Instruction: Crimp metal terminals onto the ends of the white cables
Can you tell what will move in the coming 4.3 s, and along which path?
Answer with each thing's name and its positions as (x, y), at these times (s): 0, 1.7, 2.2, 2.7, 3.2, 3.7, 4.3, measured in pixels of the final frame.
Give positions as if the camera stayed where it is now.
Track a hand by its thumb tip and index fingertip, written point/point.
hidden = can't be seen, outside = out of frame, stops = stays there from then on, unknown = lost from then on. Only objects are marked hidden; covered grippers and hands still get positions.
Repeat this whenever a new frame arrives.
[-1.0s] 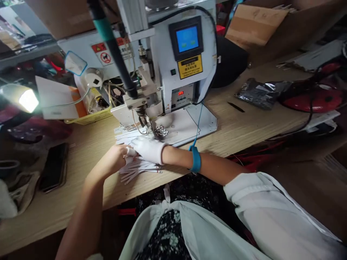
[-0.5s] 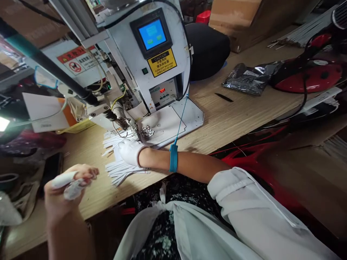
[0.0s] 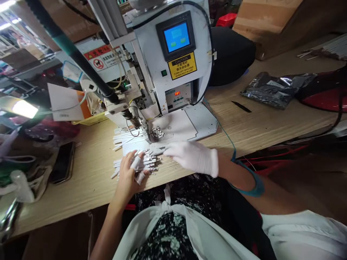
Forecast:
short white cable: hidden (134, 137) (134, 140) (132, 145) (134, 147) (132, 137) (134, 138)
small metal terminal: hidden (156, 125) (151, 124) (150, 124) (150, 124) (145, 131) (144, 133)
left hand: (144, 167)/(141, 154) (133, 142)/(137, 145) (134, 143)/(137, 145) (130, 147)/(134, 148) (134, 147)/(136, 149) (136, 138)/(134, 142) (139, 138)/(140, 141)
right hand: (173, 150)/(166, 153) (156, 126)/(156, 127) (152, 128)/(150, 125) (151, 127)/(150, 124) (151, 126)/(150, 124) (146, 132)/(146, 127) (144, 133)/(144, 130)

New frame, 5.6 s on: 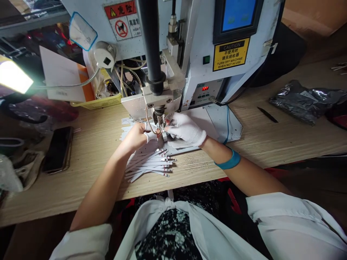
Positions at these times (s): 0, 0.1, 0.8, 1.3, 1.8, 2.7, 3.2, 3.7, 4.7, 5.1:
short white cable: (152, 134) (152, 134) (151, 133) (153, 132) (149, 144) hidden hidden hidden hidden hidden
small metal terminal: (164, 129) (163, 129) (163, 130) (164, 130) (162, 142) hidden hidden hidden hidden hidden
small metal terminal: hidden hidden hidden hidden hidden (176, 118) (165, 128) (163, 130) (163, 130) (159, 136)
left hand: (162, 135)/(158, 138) (161, 135)/(156, 138) (160, 135)/(156, 137) (159, 136)/(156, 136) (156, 145)/(151, 147) (153, 135)/(150, 138) (158, 136)/(152, 140) (161, 136)/(157, 139) (161, 136)/(156, 139) (156, 143)/(153, 143)
right hand: (164, 129)/(167, 125) (165, 129)/(168, 125) (164, 130)/(167, 124) (164, 129)/(167, 124) (169, 119)/(172, 118) (176, 119)/(173, 119) (164, 127)/(168, 125) (162, 132)/(165, 127) (164, 131)/(167, 125) (173, 119)/(173, 117)

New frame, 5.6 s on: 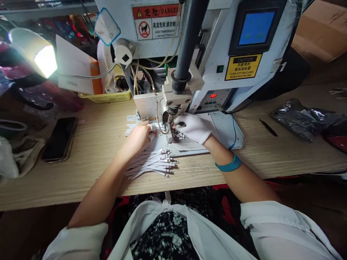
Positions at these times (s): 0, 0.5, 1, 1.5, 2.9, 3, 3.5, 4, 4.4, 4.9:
short white cable: (152, 130) (153, 131) (154, 133) (156, 133) (158, 133) (158, 133) (158, 132) (155, 142) hidden hidden
small metal terminal: hidden (181, 123) (181, 123) (175, 127) (169, 131) (170, 131) (170, 131) hidden hidden hidden
left hand: (153, 134)/(154, 136) (151, 133)/(154, 135) (155, 136)/(157, 139) (164, 134)/(158, 138) (169, 135)/(162, 138) (168, 135)/(162, 138) (170, 135)/(161, 139) (156, 144)/(158, 144) (161, 136)/(156, 140) (167, 135)/(159, 139)
right hand: (176, 125)/(174, 126) (181, 127)/(183, 126) (180, 122)/(178, 124) (173, 126)/(178, 127) (169, 133)/(172, 127) (170, 132)/(172, 127) (169, 133)/(172, 126) (185, 124)/(182, 123) (181, 127)/(182, 126) (172, 129)/(177, 127)

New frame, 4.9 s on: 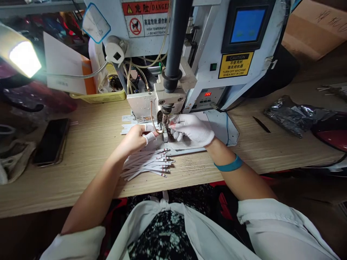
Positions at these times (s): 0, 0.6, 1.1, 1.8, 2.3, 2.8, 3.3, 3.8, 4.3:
short white cable: hidden hidden hidden hidden (149, 128) (150, 130) (145, 152) (180, 132) (178, 145)
short white cable: hidden hidden hidden hidden hidden hidden hidden (131, 147) (155, 145)
left hand: (163, 135)/(155, 139) (164, 135)/(158, 138) (163, 134)/(158, 137) (162, 137)/(156, 140) (148, 130)/(150, 132) (146, 132)/(151, 134) (138, 149)/(133, 146) (106, 131)/(100, 138) (159, 143)/(149, 149)
right hand: (168, 128)/(172, 126) (164, 131)/(167, 127) (164, 132)/(167, 127) (167, 128)/(170, 125) (172, 127)/(168, 127) (177, 122)/(171, 122) (149, 164)/(146, 158) (173, 147)/(171, 150) (168, 158)/(164, 160)

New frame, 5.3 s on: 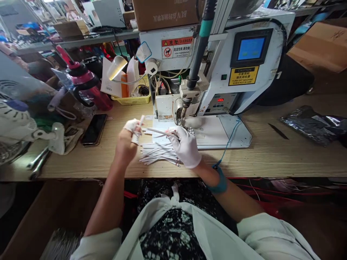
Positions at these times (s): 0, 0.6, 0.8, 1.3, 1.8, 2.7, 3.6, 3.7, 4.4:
bunch of white cables with metal terminals: (159, 154) (159, 154) (157, 154) (152, 154) (152, 156) (159, 158) (167, 155) (164, 154) (164, 154)
short white cable: (158, 132) (115, 128) (145, 135) (115, 133) (117, 140) hidden hidden hidden hidden
short white cable: (140, 126) (200, 128) (156, 142) (106, 145) (115, 146) hidden hidden hidden hidden
left hand: (141, 128)/(144, 130) (127, 135)/(130, 143) (160, 145)/(158, 143) (124, 139)/(130, 145) (128, 136)/(130, 141) (167, 136)/(165, 132) (159, 153)/(163, 143) (160, 141)/(162, 138) (170, 128)/(170, 132)
right hand: (167, 133)/(165, 134) (190, 136)/(183, 142) (163, 147)/(159, 144) (160, 149)/(158, 148) (156, 165)/(154, 146) (176, 157)/(171, 154) (194, 129)/(189, 129) (187, 125)/(184, 125) (185, 124)/(187, 123)

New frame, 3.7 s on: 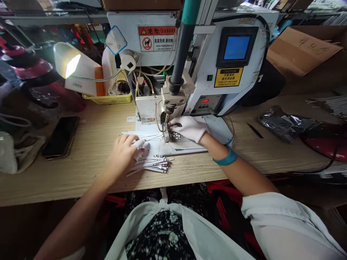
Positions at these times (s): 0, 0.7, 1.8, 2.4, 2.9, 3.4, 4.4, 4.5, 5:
short white cable: hidden hidden hidden hidden (149, 132) (153, 133) (155, 132) stops
small metal terminal: hidden hidden hidden hidden hidden (175, 125) (168, 129) stops
left hand: (143, 148)/(146, 144) (154, 133)/(155, 136) unknown
right hand: (173, 128)/(170, 127) (170, 129)/(173, 127) (166, 131)/(170, 127) (167, 131)/(170, 126) (175, 126)/(172, 127) (172, 123)/(172, 124) (167, 131)/(169, 128) stops

